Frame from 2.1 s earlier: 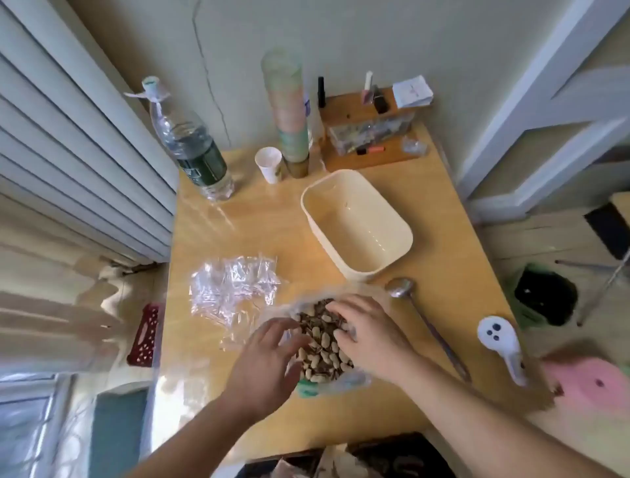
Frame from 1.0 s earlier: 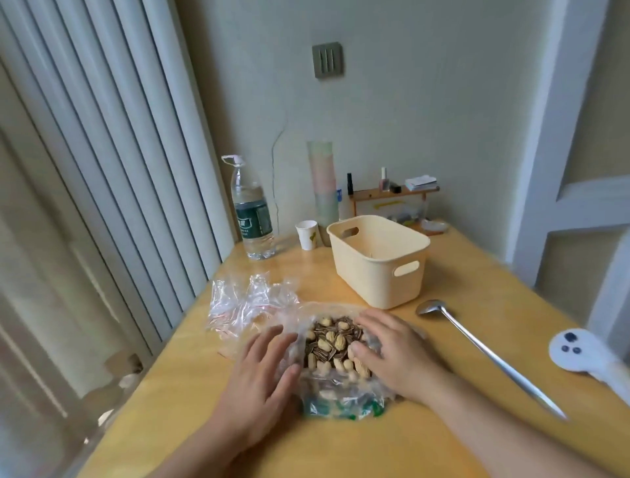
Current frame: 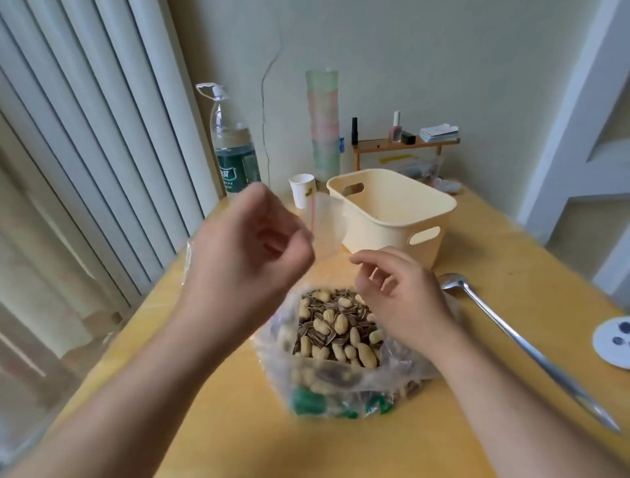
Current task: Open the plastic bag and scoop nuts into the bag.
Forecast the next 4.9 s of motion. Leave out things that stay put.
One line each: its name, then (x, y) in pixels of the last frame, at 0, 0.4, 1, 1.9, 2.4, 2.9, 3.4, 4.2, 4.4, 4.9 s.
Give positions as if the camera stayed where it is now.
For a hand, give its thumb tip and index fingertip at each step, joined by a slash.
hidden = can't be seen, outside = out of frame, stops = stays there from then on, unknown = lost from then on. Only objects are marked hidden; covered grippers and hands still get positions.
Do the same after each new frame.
small clear zip bag with red seal: (325, 225) (334, 252) (327, 262) (333, 265) (340, 274) (342, 291) (325, 285) (323, 286) (323, 287) (330, 285)
left hand: (307, 237)/(297, 232) (321, 263)/(321, 241) (319, 279)/(307, 256) (319, 274)/(314, 245) (314, 270)/(321, 256) (361, 323)/(341, 280) (351, 309)/(323, 276) (353, 310)/(333, 256) (352, 309)/(338, 259) (359, 312)/(337, 252)
right hand: (361, 278)/(350, 262) (367, 265)/(370, 260) (345, 258)/(340, 262) (352, 270)/(352, 253) (366, 259)/(362, 250) (356, 272)/(355, 272) (344, 275)/(344, 276) (336, 285)/(336, 286) (340, 272)/(333, 283) (344, 279)/(340, 270)

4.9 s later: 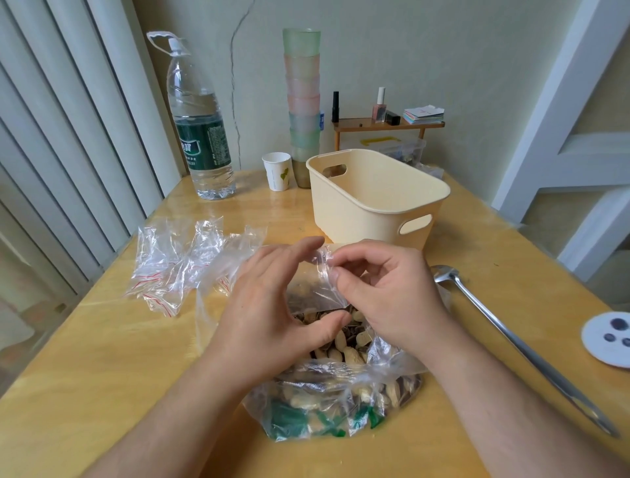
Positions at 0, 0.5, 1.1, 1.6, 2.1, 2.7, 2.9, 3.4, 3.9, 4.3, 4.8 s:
small clear zip bag with red seal: (315, 282) (316, 286) (318, 281) (316, 285) (325, 283) (319, 283) (290, 287) (270, 260) (283, 279) (278, 278) (287, 280)
long-handled metal spoon: (513, 338) (513, 338) (513, 338) (513, 338) (529, 335) (549, 332) (528, 321) (409, 208) (370, 284) (376, 254) (438, 208)
left hand: (350, 314)/(324, 242) (353, 313)/(328, 251) (352, 306)/(326, 244) (349, 305)/(325, 251) (350, 310)/(330, 250) (351, 312)/(334, 242) (318, 322)/(307, 250) (304, 281)/(284, 223) (309, 302)/(289, 244) (304, 293)/(282, 246) (312, 303)/(294, 249)
right hand: (331, 273)/(328, 264) (338, 269)/(324, 267) (343, 270)/(324, 274) (341, 269)/(321, 274) (430, 260)/(418, 258) (529, 263)/(496, 273) (463, 270)/(463, 250) (362, 226)/(355, 246) (346, 288)/(341, 291) (342, 282)/(340, 298) (395, 233)/(387, 248)

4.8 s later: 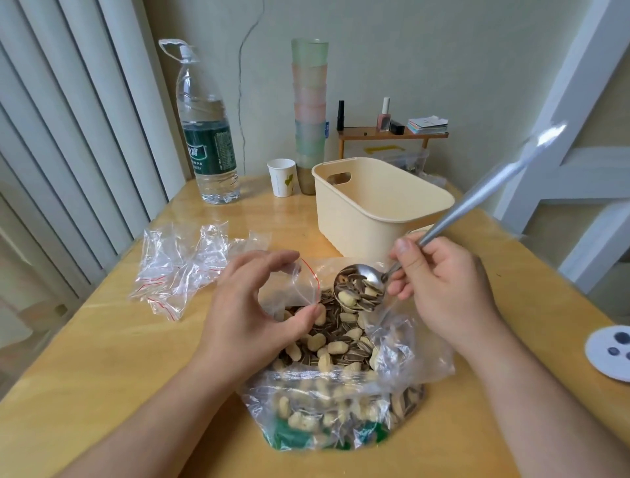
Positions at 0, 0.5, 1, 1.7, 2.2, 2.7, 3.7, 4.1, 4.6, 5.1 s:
long-handled metal spoon: (448, 219) (422, 156) (362, 212) (385, 260) (420, 231) (377, 274) (363, 260) (439, 228) (419, 174) (354, 192)
left hand: (317, 310)/(300, 256) (325, 303)/(298, 254) (333, 300)/(302, 255) (324, 297)/(298, 252) (323, 295)/(293, 253) (318, 288)/(287, 247) (316, 292)/(291, 253) (316, 294)/(292, 250) (323, 307)/(299, 254) (324, 305)/(297, 253)
right hand: (401, 242)/(393, 256) (365, 199)/(359, 214) (334, 239)/(339, 244) (330, 254)/(332, 253) (359, 235)/(360, 246) (365, 272)/(365, 278) (334, 290)/(332, 303) (391, 250)/(383, 266) (363, 214)/(358, 235) (330, 224)/(336, 231)

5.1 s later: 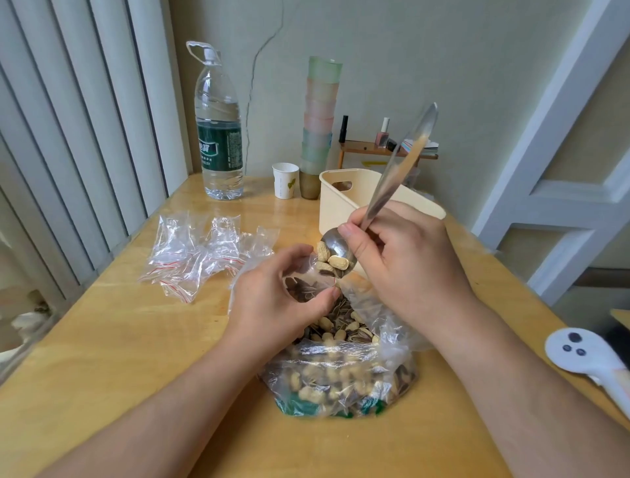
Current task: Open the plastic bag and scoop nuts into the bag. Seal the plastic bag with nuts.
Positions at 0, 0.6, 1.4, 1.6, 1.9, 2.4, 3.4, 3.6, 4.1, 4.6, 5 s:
small clear zip bag with red seal: (309, 283) (305, 277) (307, 275) (305, 272) (306, 275) (312, 281) (296, 265) (291, 258) (300, 250) (308, 270) (310, 262)
long-handled metal spoon: (382, 195) (422, 194) (362, 246) (377, 249) (425, 237) (459, 184) (439, 218) (409, 259) (408, 353) (400, 352) (400, 352)
left hand: (337, 292)/(312, 247) (336, 288)/(310, 247) (333, 283)/(308, 246) (332, 280)/(305, 245) (334, 288)/(311, 246) (338, 296)/(319, 250) (317, 273)/(294, 238) (310, 264)/(286, 228) (292, 227)/(285, 192) (324, 267)/(326, 243) (316, 267)/(320, 249)
right hand: (352, 221)/(354, 228) (375, 216)/(376, 223) (336, 283)/(344, 301) (345, 276)/(344, 291) (387, 254)/(380, 273) (393, 213)/(386, 238) (379, 230)/(375, 242) (370, 259)/(364, 264) (368, 314)/(351, 305) (376, 275)/(350, 275) (342, 266)/(328, 255)

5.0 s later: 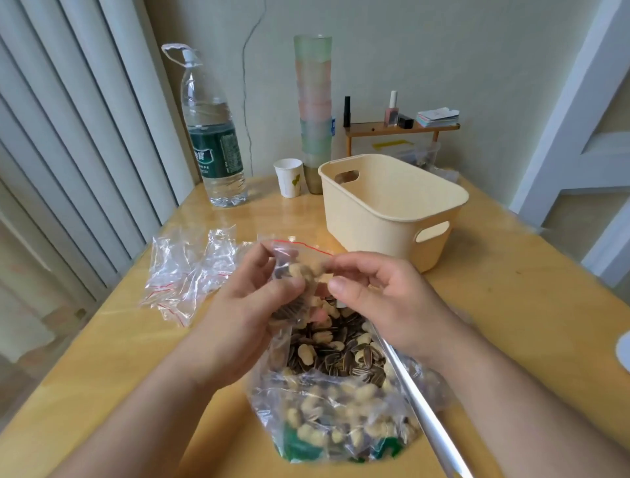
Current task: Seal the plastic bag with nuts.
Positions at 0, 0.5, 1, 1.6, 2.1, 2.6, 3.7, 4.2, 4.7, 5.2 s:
small clear zip bag with red seal: (296, 279) (319, 289) (313, 294) (304, 300) (318, 305) (320, 303) (324, 298) (325, 299) (326, 296) (331, 300)
left hand: (303, 285)/(308, 261) (327, 302)/(329, 283) (325, 306)/(320, 270) (308, 303)/(305, 264) (327, 277)/(318, 269) (303, 272)/(307, 278) (300, 267)/(312, 277) (306, 275)/(315, 278) (306, 277)/(314, 280) (312, 282)/(316, 284)
right hand: (332, 282)/(320, 267) (331, 309)/(327, 283) (339, 299)/(331, 266) (339, 314)/(339, 292) (335, 277)/(337, 281) (338, 281)/(338, 274) (344, 269)/(346, 270) (338, 272)/(340, 272) (337, 280)/(342, 272) (339, 280)/(341, 274)

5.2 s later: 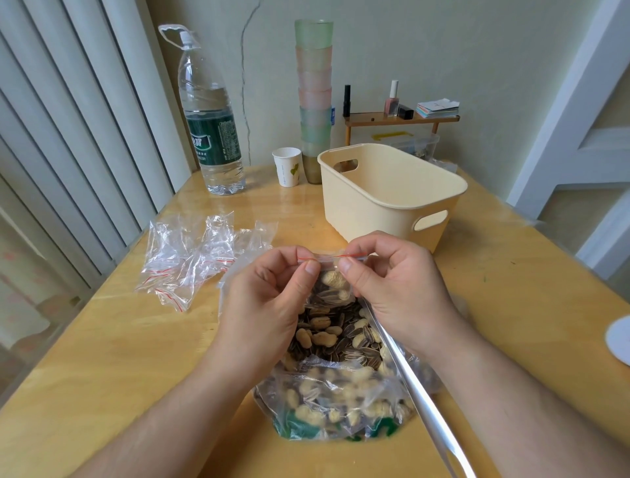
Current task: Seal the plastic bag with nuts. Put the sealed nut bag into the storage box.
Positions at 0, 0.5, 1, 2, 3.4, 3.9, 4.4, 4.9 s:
small clear zip bag with red seal: (331, 284) (334, 290) (335, 294) (326, 286) (334, 258) (403, 233) (451, 138) (423, 236)
cream plastic storage box: (391, 193) (391, 193) (391, 193) (391, 193) (391, 193) (391, 193) (440, 196) (460, 203)
left hand: (312, 265)/(316, 268) (318, 267)/(323, 269) (320, 270)/(326, 274) (316, 269)/(317, 268) (346, 277)/(327, 245) (356, 182)/(349, 204) (396, 194)/(389, 202) (425, 214)/(404, 229)
right hand: (338, 264)/(341, 258) (332, 267)/(336, 266) (328, 271)/(334, 274) (332, 267)/(343, 266) (354, 233)/(339, 237) (424, 201)/(401, 199) (469, 100)/(449, 127) (437, 213)/(427, 221)

